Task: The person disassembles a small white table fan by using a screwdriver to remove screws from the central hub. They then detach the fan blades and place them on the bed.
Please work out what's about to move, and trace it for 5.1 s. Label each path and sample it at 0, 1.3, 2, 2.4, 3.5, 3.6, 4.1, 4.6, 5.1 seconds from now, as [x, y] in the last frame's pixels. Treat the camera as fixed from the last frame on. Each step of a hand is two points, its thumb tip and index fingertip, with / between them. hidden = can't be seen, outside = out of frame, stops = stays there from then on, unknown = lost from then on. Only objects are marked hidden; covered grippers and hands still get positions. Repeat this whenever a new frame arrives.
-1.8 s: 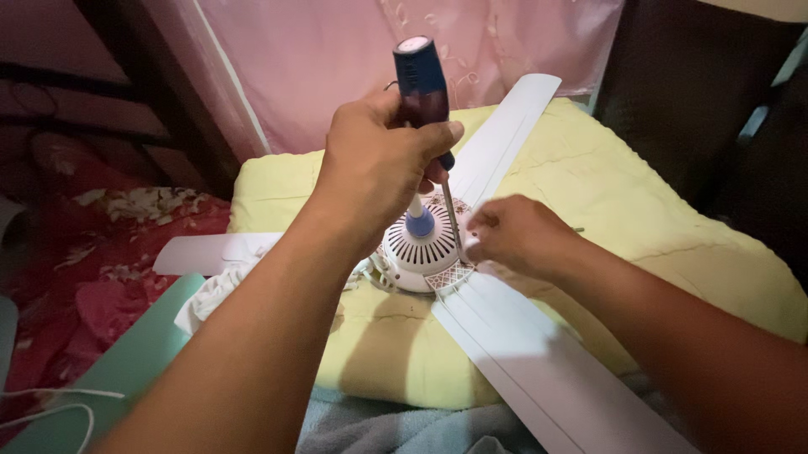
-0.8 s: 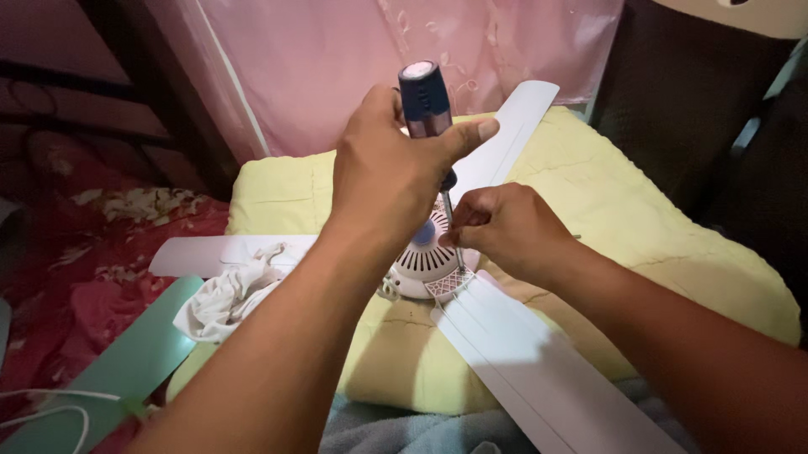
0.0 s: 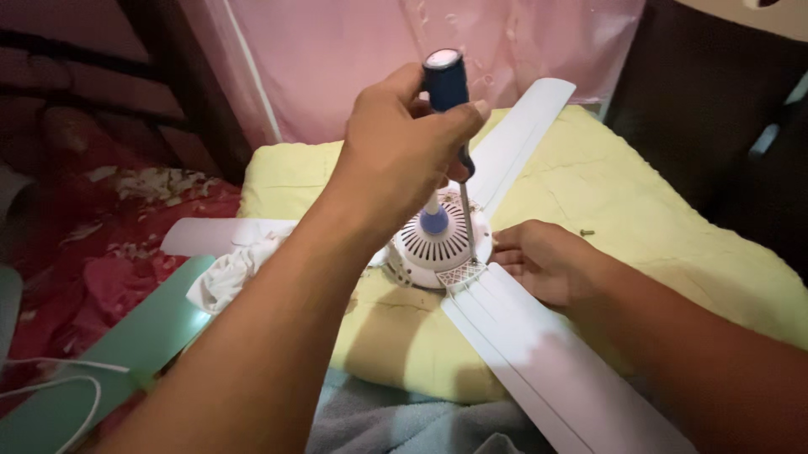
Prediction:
blue-handled screwdriver: [460, 149] [456, 136] [471, 139] [465, 141] [440, 147] [438, 146] [446, 146] [454, 138] [438, 147]
left hand: [482, 105]/[464, 108] [464, 89]/[459, 94] [488, 122]/[490, 114] [499, 125]/[459, 115] [475, 129]/[445, 129] [476, 124]/[451, 132] [490, 143]/[460, 149] [469, 122]/[462, 117] [490, 105]/[442, 112]
right hand: [493, 235]/[479, 243] [498, 246]/[476, 258] [492, 265]/[488, 266] [492, 265]/[480, 268] [586, 189]/[490, 237] [585, 191]/[488, 238] [565, 181]/[487, 234] [549, 192]/[488, 231] [520, 249]/[491, 227]

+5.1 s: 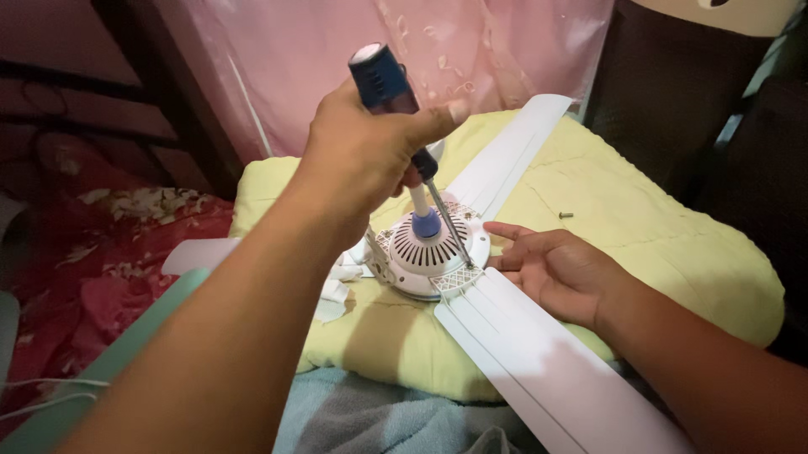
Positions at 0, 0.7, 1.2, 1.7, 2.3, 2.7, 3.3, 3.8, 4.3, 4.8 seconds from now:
blue-handled screwdriver: [418, 154] [443, 149] [452, 135] [434, 132] [425, 136] [443, 126] [440, 129] [442, 134] [436, 138] [436, 138]
left hand: [464, 111]/[420, 120] [483, 116]/[438, 115] [468, 120]/[456, 116] [446, 112]/[442, 105] [462, 105]/[427, 106] [457, 109]/[448, 109] [454, 121]/[442, 107] [462, 118]/[453, 119] [453, 125]/[441, 121] [453, 125]/[436, 123]
right hand: [509, 250]/[480, 229] [499, 256]/[478, 237] [500, 263]/[478, 241] [505, 239]/[479, 229] [508, 230]/[479, 229] [505, 234]/[481, 232] [509, 227]/[496, 241] [496, 244]/[484, 244] [480, 271]/[470, 259] [477, 269]/[475, 264]

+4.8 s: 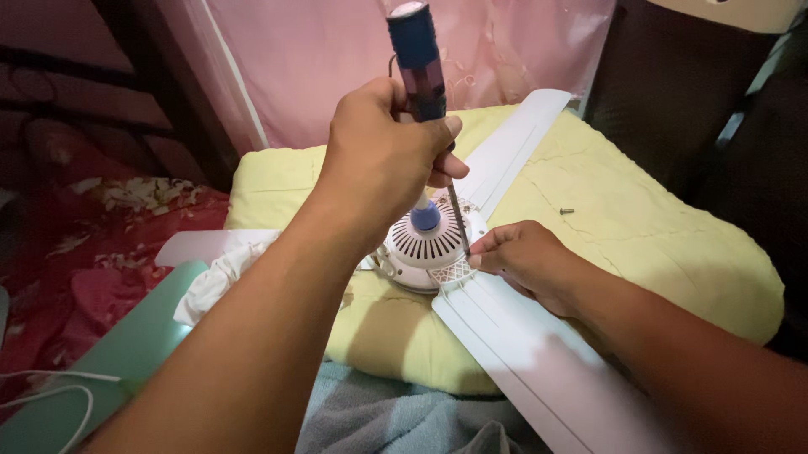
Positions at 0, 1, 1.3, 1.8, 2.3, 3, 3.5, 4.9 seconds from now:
blue-handled screwdriver: [437, 129] [437, 127] [416, 122] [374, 139] [365, 242] [432, 279] [436, 320] [431, 303]
small metal screw: [470, 259] [493, 253] [502, 233] [505, 234] [501, 227] [491, 232] [492, 228] hidden
left hand: [455, 116]/[438, 114] [444, 118]/[434, 113] [420, 103]/[412, 108] [361, 111]/[366, 121] [327, 189]/[326, 205] [384, 236]/[391, 246] [424, 250]/[426, 256] [409, 236]/[409, 245]
right hand: [474, 263]/[471, 258] [482, 264]/[483, 268] [497, 245]/[498, 246] [505, 241]/[507, 242] [502, 227]/[505, 233] [492, 232]/[496, 235] [495, 226]/[504, 229] [545, 197]/[540, 199]

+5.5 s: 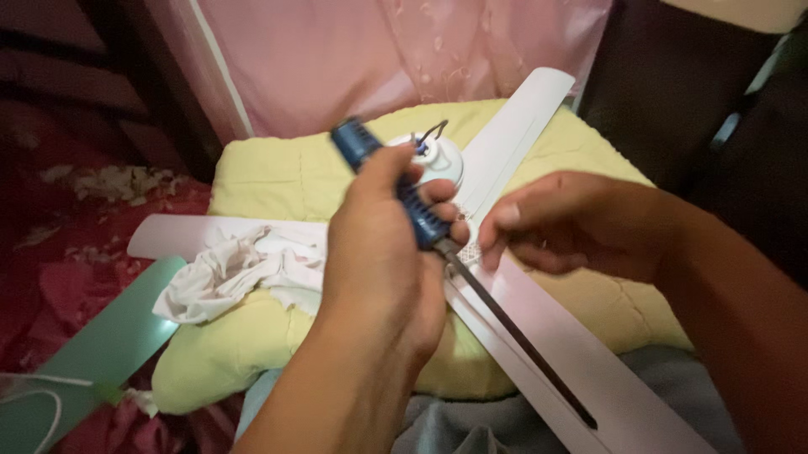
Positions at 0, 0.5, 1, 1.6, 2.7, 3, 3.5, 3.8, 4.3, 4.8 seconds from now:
blue-handled screwdriver: [449, 255] [513, 208] [560, 140] [620, 189] [628, 179] stops
left hand: [402, 150]/[417, 167] [453, 120]/[471, 139] [505, 140]/[513, 173] [376, 147]/[398, 187] [363, 347]/[366, 329] [341, 384]/[366, 311] [330, 315]/[336, 291] [322, 308]/[323, 283] [313, 302]/[309, 286] [312, 305]/[309, 285]
right hand: [511, 216]/[497, 249] [536, 247]/[513, 264] [563, 182]/[536, 193] [624, 215]/[634, 212] [543, 315]/[521, 285] [564, 314]/[531, 279] [574, 309]/[532, 267] [555, 289]/[553, 278] [543, 252]/[551, 253] [546, 248]/[554, 253]

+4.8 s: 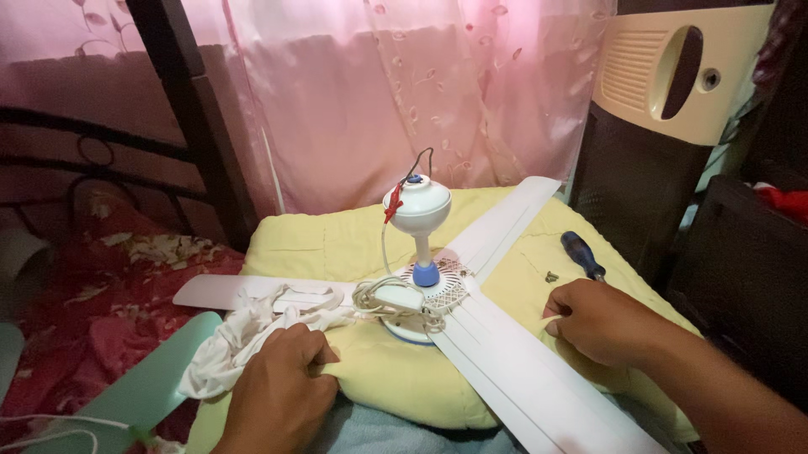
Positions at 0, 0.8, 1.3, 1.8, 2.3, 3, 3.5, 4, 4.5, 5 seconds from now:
white fan blade: [530, 376] [530, 376] [530, 376] [526, 365] [555, 332] [580, 305] [554, 307] [553, 315] stops
left hand: [328, 373]/[327, 353] [324, 383]/[325, 362] [353, 272]/[337, 298] [372, 257]/[371, 272] [356, 245]/[336, 287] [552, 320]/[518, 298] [520, 306]/[523, 303] [528, 309]/[522, 313] [519, 312]/[518, 321] [493, 294]/[495, 301]
right hand: [544, 327]/[552, 332] [550, 332]/[552, 335] [527, 295]/[527, 304] [487, 307]/[503, 327] [525, 273]/[528, 293] [621, 212]/[603, 223] [579, 236]/[578, 245] [564, 276]/[588, 270] [566, 283]/[588, 278] [515, 264]/[519, 259]

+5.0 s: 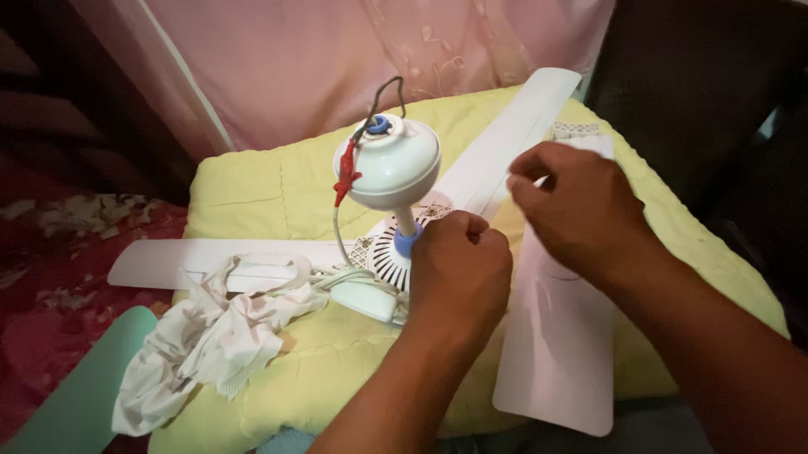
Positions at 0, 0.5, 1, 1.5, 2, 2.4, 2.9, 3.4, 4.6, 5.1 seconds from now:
small white fan body: [405, 232] [404, 222] [401, 223] [370, 211] [292, 181] [278, 211] [276, 230] [290, 213] [255, 223] [268, 244]
left hand: [489, 233]/[492, 238] [419, 213]/[373, 203] [418, 200]/[410, 214] [378, 170]/[364, 176] [316, 109]/[292, 120] [284, 125]/[280, 157] [274, 144]/[270, 162] [288, 101]/[273, 96] [276, 56]/[271, 60] [306, 56]/[306, 58]
right hand: [519, 185]/[523, 176] [474, 220]/[475, 219] [484, 218]/[488, 216] [489, 216]/[494, 216] [497, 193]/[500, 186] [498, 190]/[501, 186] [500, 194]/[504, 192] [515, 160]/[522, 168] [398, 230]/[429, 157] [398, 230]/[439, 206]

